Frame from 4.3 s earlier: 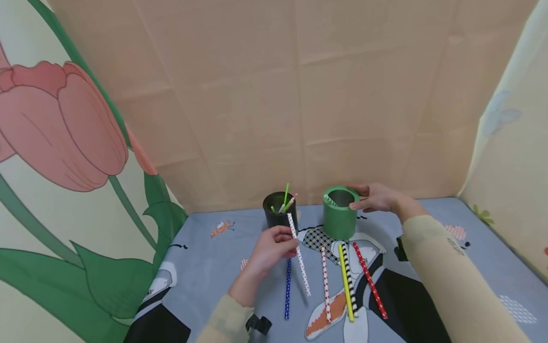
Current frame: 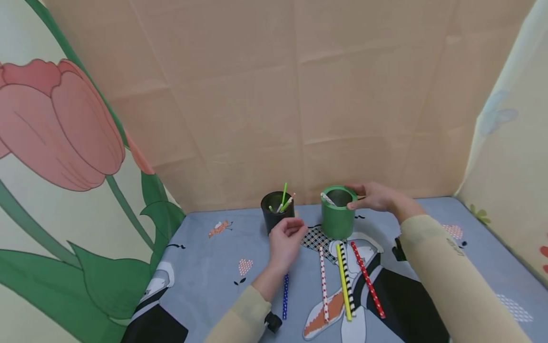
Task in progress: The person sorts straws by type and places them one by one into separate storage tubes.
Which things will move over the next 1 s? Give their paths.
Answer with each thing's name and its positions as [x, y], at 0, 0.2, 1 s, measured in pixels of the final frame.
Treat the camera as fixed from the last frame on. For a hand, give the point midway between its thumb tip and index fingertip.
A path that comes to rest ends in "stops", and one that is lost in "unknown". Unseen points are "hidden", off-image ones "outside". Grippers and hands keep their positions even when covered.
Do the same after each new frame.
left hand: [315, 224] [305, 232] [295, 261]

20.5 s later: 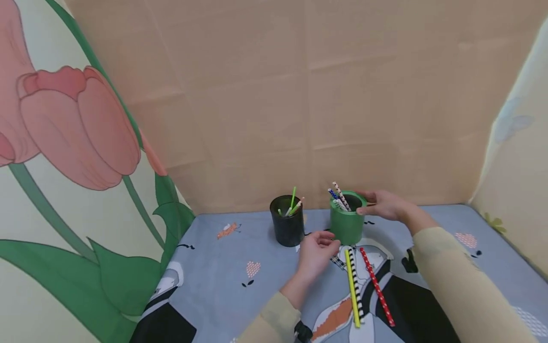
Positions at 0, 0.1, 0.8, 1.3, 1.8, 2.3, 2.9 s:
yellow straw: [352, 289] [352, 289] [352, 289] [350, 287] [349, 288] [344, 285] [338, 280]
left hand: [348, 240] [349, 248] [360, 272] [359, 276] [357, 277] [355, 278] [351, 272]

